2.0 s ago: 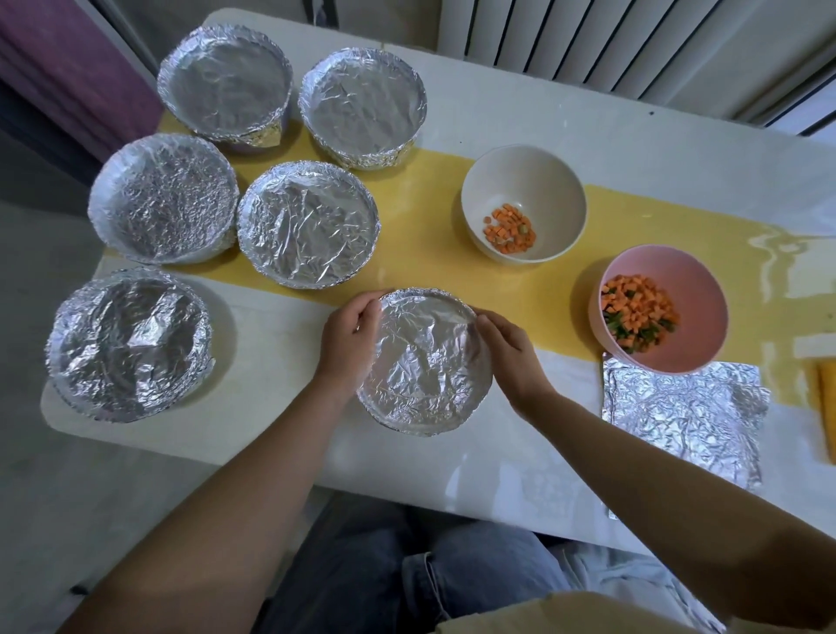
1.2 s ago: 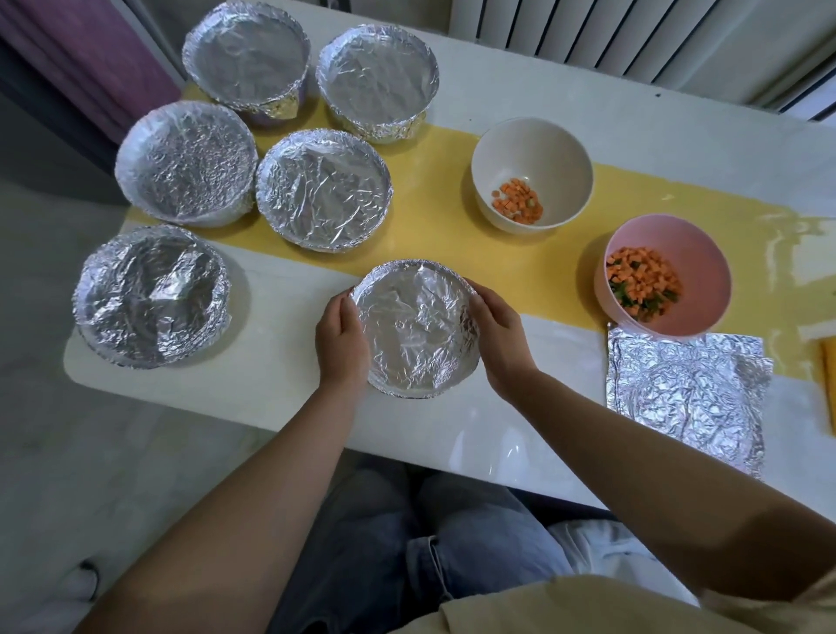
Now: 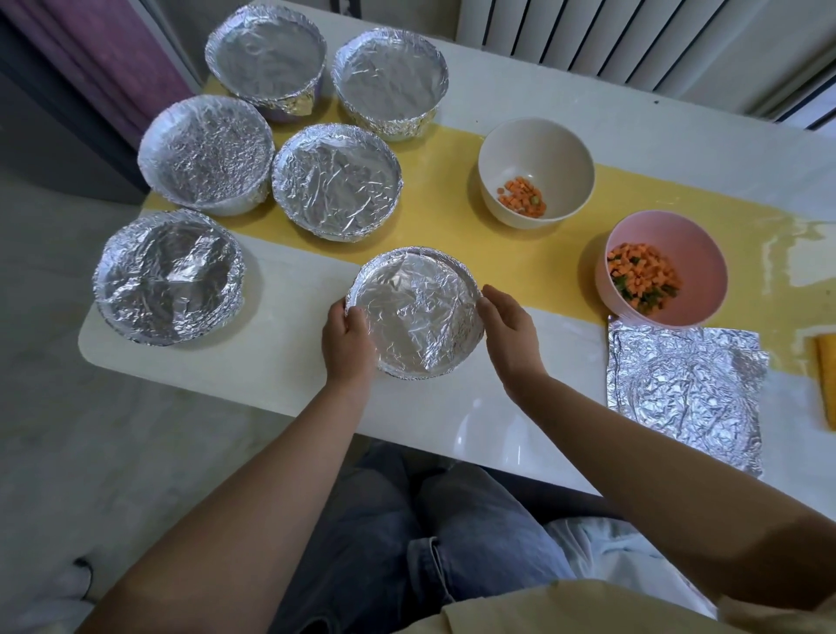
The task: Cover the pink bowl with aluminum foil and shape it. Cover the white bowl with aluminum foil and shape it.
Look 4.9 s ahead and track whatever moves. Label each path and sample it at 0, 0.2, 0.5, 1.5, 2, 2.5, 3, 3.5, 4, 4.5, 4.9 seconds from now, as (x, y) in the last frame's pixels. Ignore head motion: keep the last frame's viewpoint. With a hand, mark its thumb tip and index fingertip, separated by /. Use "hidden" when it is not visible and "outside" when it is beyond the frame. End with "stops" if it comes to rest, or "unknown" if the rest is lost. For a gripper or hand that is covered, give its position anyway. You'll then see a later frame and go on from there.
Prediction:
foil-covered bowl: (415, 314) (413, 312) (402, 315) (319, 306) (311, 309) stops
pink bowl of diced vegetables: (664, 269) (664, 269) (664, 269) (664, 269) (664, 269) (664, 269) (664, 269) (636, 290) (544, 298) (557, 322) (561, 328)
aluminum foil sheet: (686, 392) (686, 392) (686, 392) (686, 392) (686, 392) (686, 392) (686, 392) (717, 417) (718, 409) (697, 396) (702, 400)
left hand: (353, 314)/(363, 316) (351, 319)/(361, 317) (340, 328)/(347, 340) (327, 345)/(354, 374) (338, 358)/(363, 371) (419, 377)/(418, 379) (552, 334)/(556, 342) (601, 287)/(586, 300) (500, 321)/(497, 305) (517, 354)/(508, 333) (519, 363)/(510, 337)
right hand: (479, 298)/(482, 286) (482, 310)/(470, 313) (462, 329)/(450, 327) (380, 319)/(391, 304) (369, 327)/(379, 318) (423, 316)/(417, 322) (665, 316)/(647, 323) (670, 335)/(662, 330) (606, 362)/(608, 352) (619, 441)/(641, 422) (631, 430)/(649, 433)

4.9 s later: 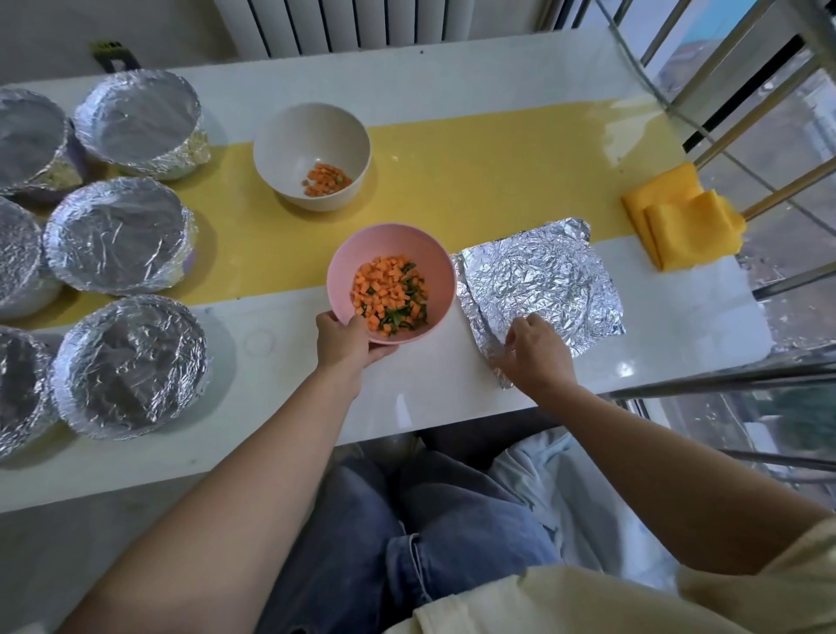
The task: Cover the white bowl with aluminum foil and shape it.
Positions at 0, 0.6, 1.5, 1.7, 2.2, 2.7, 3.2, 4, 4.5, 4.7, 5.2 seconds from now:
pink bowl of diced vegetables: (391, 284) (388, 301) (382, 295) (383, 296) (395, 296) (389, 301) (393, 301) stops
aluminum foil sheet: (538, 293) (410, 241) (382, 290) (383, 290) (390, 293) (384, 302) (393, 299) stops
left hand: (363, 330)/(349, 311) (328, 275)/(360, 300) (348, 291)/(322, 259) (397, 286)/(360, 259) (420, 356)/(332, 268) (305, 316)/(301, 274) (389, 299)/(370, 262) (342, 274)/(343, 261) (340, 276)/(334, 257) (343, 283)/(339, 263) (341, 276)/(352, 280)
right hand: (497, 345)/(514, 341) (414, 315)/(426, 311) (419, 271)/(433, 236) (409, 260)/(414, 223) (411, 257)/(426, 223) (446, 259)/(454, 253) (404, 279)/(401, 243) (413, 256)/(407, 232) (437, 260)/(441, 230) (436, 270)/(440, 245) (445, 269)/(432, 279)

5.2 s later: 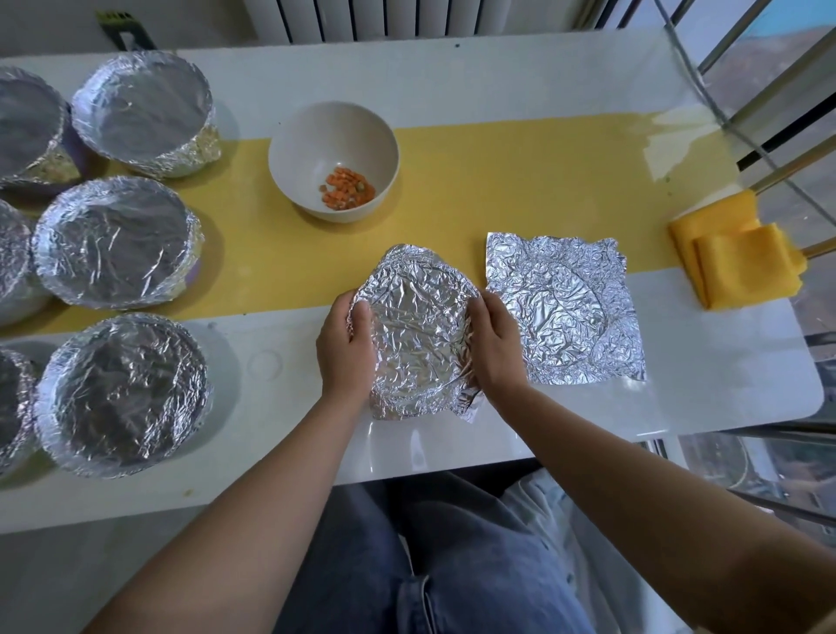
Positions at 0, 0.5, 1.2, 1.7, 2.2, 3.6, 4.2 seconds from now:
pink bowl of diced vegetables: (417, 329) (420, 336) (422, 343) (420, 344) (422, 353) (415, 358) (416, 360)
aluminum foil sheet: (417, 329) (420, 338) (422, 345) (420, 344) (422, 353) (415, 358) (416, 360)
left hand: (358, 302)/(371, 306) (365, 294)/(363, 275) (362, 300)/(365, 289) (354, 320)/(342, 289) (356, 329)/(357, 305) (356, 312)/(375, 318) (345, 336)/(350, 317)
right hand: (475, 301)/(459, 311) (463, 271)/(463, 257) (412, 267)/(405, 264) (475, 326)/(498, 294) (503, 339)/(491, 349) (472, 316)/(453, 323) (426, 290)/(417, 280)

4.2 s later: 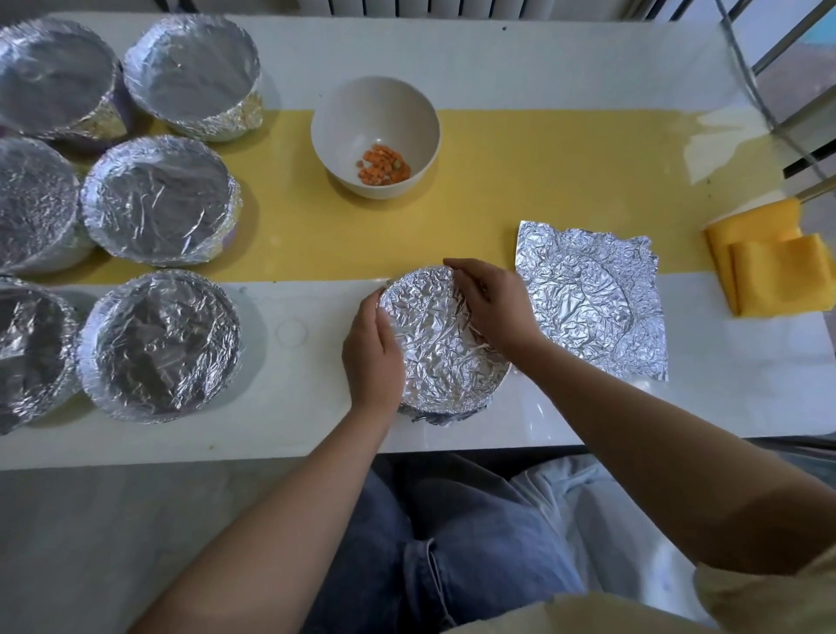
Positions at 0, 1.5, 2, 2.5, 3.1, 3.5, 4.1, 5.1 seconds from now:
pink bowl of diced vegetables: (441, 340) (440, 322) (436, 323) (434, 322) stops
aluminum foil sheet: (441, 340) (440, 322) (436, 323) (434, 322) (439, 316) stops
left hand: (375, 310)/(380, 292) (384, 285)/(373, 262) (369, 300)/(376, 292) (371, 292)/(368, 280) (370, 347)/(376, 367) (383, 353)/(384, 381) (393, 351)/(382, 378) (372, 354)/(384, 375)
right hand: (458, 271)/(449, 261) (513, 291)/(499, 281) (492, 274)/(479, 260) (465, 278)/(471, 262) (411, 384)/(424, 393) (412, 388)/(425, 398) (426, 383)/(434, 394) (392, 384)/(415, 381)

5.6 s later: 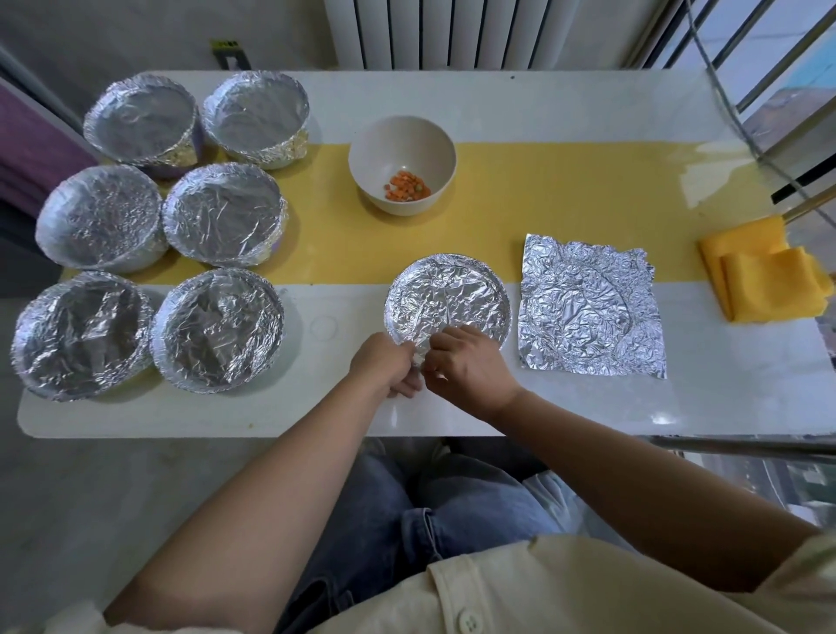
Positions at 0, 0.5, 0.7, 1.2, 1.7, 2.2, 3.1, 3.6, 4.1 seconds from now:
left hand: (411, 345)/(416, 373) (412, 355)/(421, 375) (408, 348)/(415, 368) (418, 353)/(424, 370) (400, 332)/(410, 355) (416, 332)/(417, 366) (410, 342)/(418, 362) (408, 345)/(419, 374) (396, 328)/(400, 369)
right hand: (435, 362)/(441, 376) (420, 368)/(434, 369) (441, 371)/(451, 369) (435, 359)/(446, 371) (429, 360)/(438, 369) (435, 363)/(444, 370) (449, 360)/(455, 364) (441, 360)/(448, 371) (435, 378)/(442, 362)

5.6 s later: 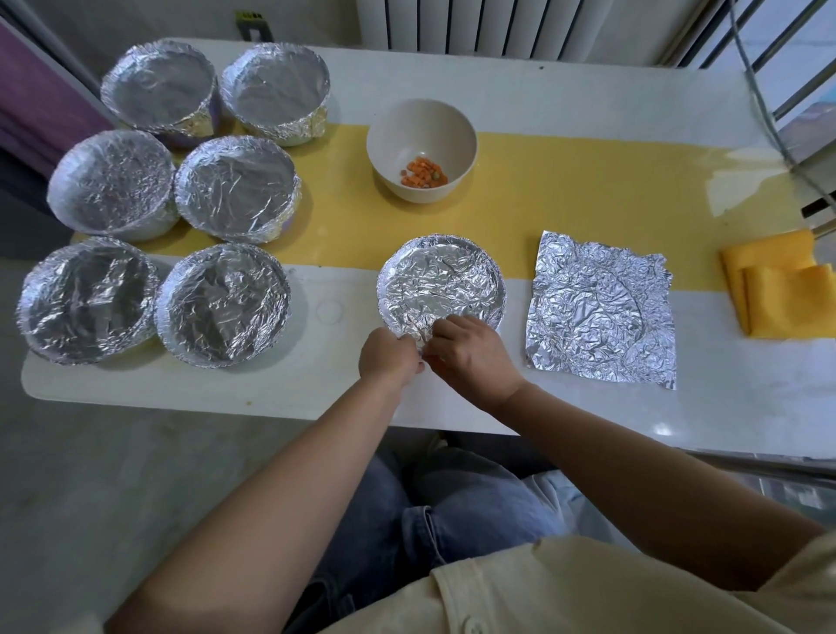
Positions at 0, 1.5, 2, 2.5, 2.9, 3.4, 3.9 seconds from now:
pink bowl of diced vegetables: (440, 293) (408, 298) stops
aluminum foil sheet: (440, 290) (408, 296) stops
left hand: (403, 341)/(412, 346) (340, 317)/(342, 342) (362, 330)/(368, 353) (357, 327)/(369, 356) (377, 338)/(386, 371) (372, 353)/(382, 353) (374, 349)/(392, 356)
right hand: (433, 348)/(439, 359) (379, 372)/(386, 355) (388, 353)/(397, 363) (395, 374)/(402, 353) (408, 357)/(411, 365) (387, 360)/(399, 359) (400, 355)/(409, 360)

